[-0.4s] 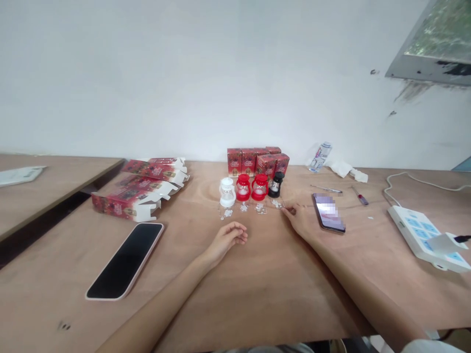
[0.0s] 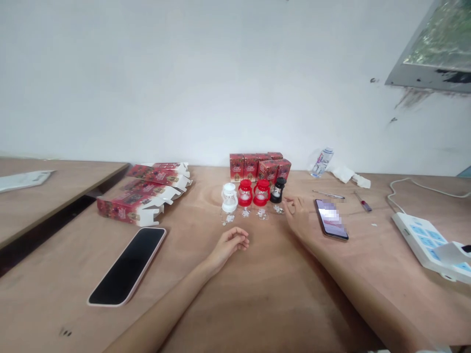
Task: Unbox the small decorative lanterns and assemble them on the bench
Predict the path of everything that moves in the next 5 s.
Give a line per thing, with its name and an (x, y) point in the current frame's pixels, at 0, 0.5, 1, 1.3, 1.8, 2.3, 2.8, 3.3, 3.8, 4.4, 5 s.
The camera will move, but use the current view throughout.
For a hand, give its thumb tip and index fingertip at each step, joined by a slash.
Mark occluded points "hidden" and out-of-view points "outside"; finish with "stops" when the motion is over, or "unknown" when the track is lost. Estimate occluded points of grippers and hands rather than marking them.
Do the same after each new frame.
red printed lantern box: (237, 167) (237, 167) (235, 169) (250, 146) (289, 215) (257, 237) (259, 235) (252, 229) (255, 229) (253, 227) (237, 246)
left hand: (248, 237)/(247, 237) (251, 244)/(248, 243) (251, 245)/(248, 244) (251, 244)/(248, 243) (252, 242)/(249, 242) (248, 237)/(242, 222) (246, 234)/(241, 222) (238, 227)/(235, 219) (247, 236)/(237, 222) (241, 247)/(227, 215) (255, 266)/(255, 251)
right hand: (285, 202)/(283, 199) (244, 164)/(239, 151) (235, 170)/(236, 157) (248, 158)/(265, 141) (302, 226)/(313, 209) (280, 238)/(276, 220) (290, 229)/(282, 214) (282, 233)/(280, 235) (282, 226)/(279, 228) (307, 216)/(304, 215) (270, 274)/(273, 247)

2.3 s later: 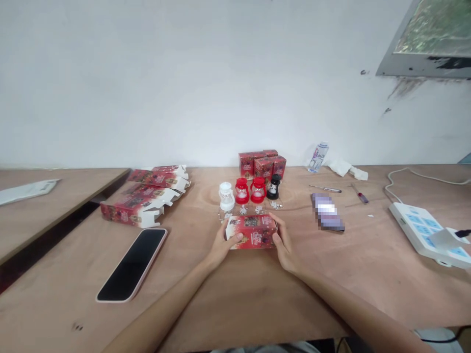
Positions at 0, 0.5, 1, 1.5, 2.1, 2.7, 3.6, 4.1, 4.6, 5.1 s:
red printed lantern box: (252, 232) (253, 230) (247, 225) (250, 226) (246, 224) (231, 242) (236, 243) stops
left hand: (243, 233)/(239, 219) (241, 230)/(237, 219) (233, 223)/(232, 216) (241, 231)/(233, 219) (236, 242)/(221, 212) (249, 260)/(248, 245) (255, 259)/(254, 249) (250, 252)/(254, 231) (251, 251)/(254, 230) (252, 254)/(257, 234)
right hand: (274, 232)/(271, 215) (284, 223)/(277, 209) (276, 227)/(275, 229) (276, 221)/(274, 223) (300, 210)/(297, 209) (264, 267)/(266, 241) (264, 263)/(266, 242) (271, 245)/(266, 233) (270, 240)/(261, 231) (270, 243)/(258, 234)

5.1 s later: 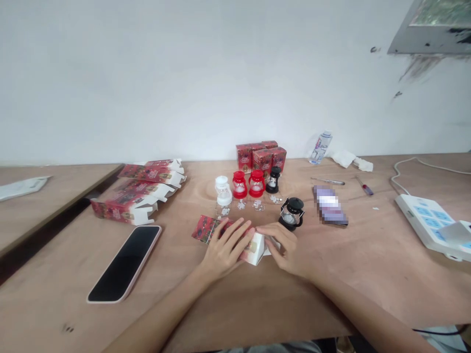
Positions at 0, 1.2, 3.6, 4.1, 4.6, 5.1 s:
red printed lantern box: (234, 238) (200, 220) (122, 194) stops
small black lantern: (291, 214) (291, 214) (291, 214) (291, 214) (257, 222) (246, 223)
left hand: (248, 252)/(253, 230) (202, 227)/(210, 212) unknown
right hand: (267, 241)/(255, 231) (271, 243)/(270, 228) unknown

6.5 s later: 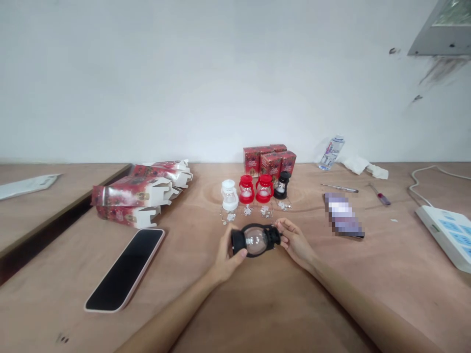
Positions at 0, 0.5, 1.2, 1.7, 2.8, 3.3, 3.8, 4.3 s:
small black lantern: (255, 240) (266, 246) (256, 245) (287, 293) (242, 242) (242, 242) (239, 238) (209, 221)
thin wire lantern handle: (276, 225) (281, 224) (287, 223) (199, 229) (207, 216) stops
left hand: (246, 247)/(241, 238) (257, 253)/(251, 244) (251, 262)/(245, 244) (274, 318)/(276, 325) (248, 243)/(247, 228) (248, 245)/(248, 230) (243, 240)/(242, 226) (217, 221)/(204, 211)
right hand: (276, 225)/(277, 229) (274, 230)/(273, 235) (289, 219)/(289, 224) (203, 238)/(205, 242) (256, 242)/(253, 238) (256, 248)/(251, 249) (261, 238)/(256, 239) (233, 208)/(232, 214)

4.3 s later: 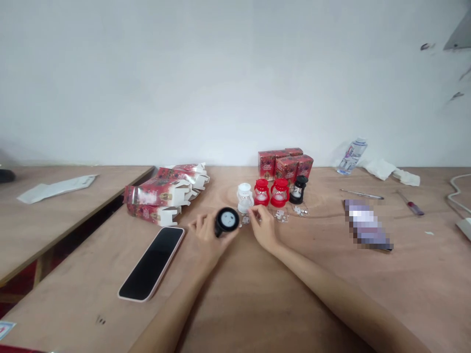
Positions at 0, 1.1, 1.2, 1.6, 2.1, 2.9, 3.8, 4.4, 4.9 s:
small black lantern: (226, 222) (205, 214) (206, 214) (206, 214) (202, 213) (217, 215) (231, 230) (207, 214) (219, 222)
left hand: (234, 222)/(223, 212) (218, 212)/(203, 204) (217, 212)/(203, 204) (216, 212)/(202, 203) (214, 210)/(198, 202) (224, 218)/(215, 207) (237, 234)/(237, 218) (211, 216)/(207, 206) (227, 225)/(223, 213)
right hand: (250, 210)/(249, 216) (261, 231)/(263, 234) (261, 231)/(263, 235) (265, 232)/(264, 235) (258, 234)/(256, 239) (237, 216)/(229, 209) (242, 228)/(241, 230) (224, 208)/(223, 211) (229, 223)/(223, 226)

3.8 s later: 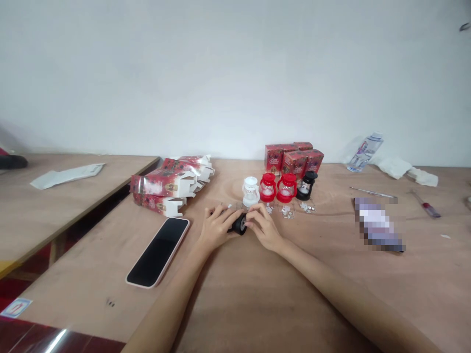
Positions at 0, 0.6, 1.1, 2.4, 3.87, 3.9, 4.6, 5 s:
small black lantern: (236, 223) (213, 206) (224, 214) (225, 212) (217, 181) (218, 180) (226, 186) (226, 186)
left hand: (243, 227)/(243, 211) (216, 208)/(213, 198) (232, 218)/(229, 206) (233, 218)/(228, 205) (233, 183)/(232, 187) (234, 184)/(232, 189) (227, 181)/(235, 173) (232, 221)/(238, 217)
right hand: (248, 221)/(246, 224) (230, 201)/(229, 203) (235, 216)/(229, 218) (234, 215)/(234, 218) (226, 210)/(220, 213) (226, 209)/(220, 214) (293, 162)/(286, 156) (296, 168)/(288, 151)

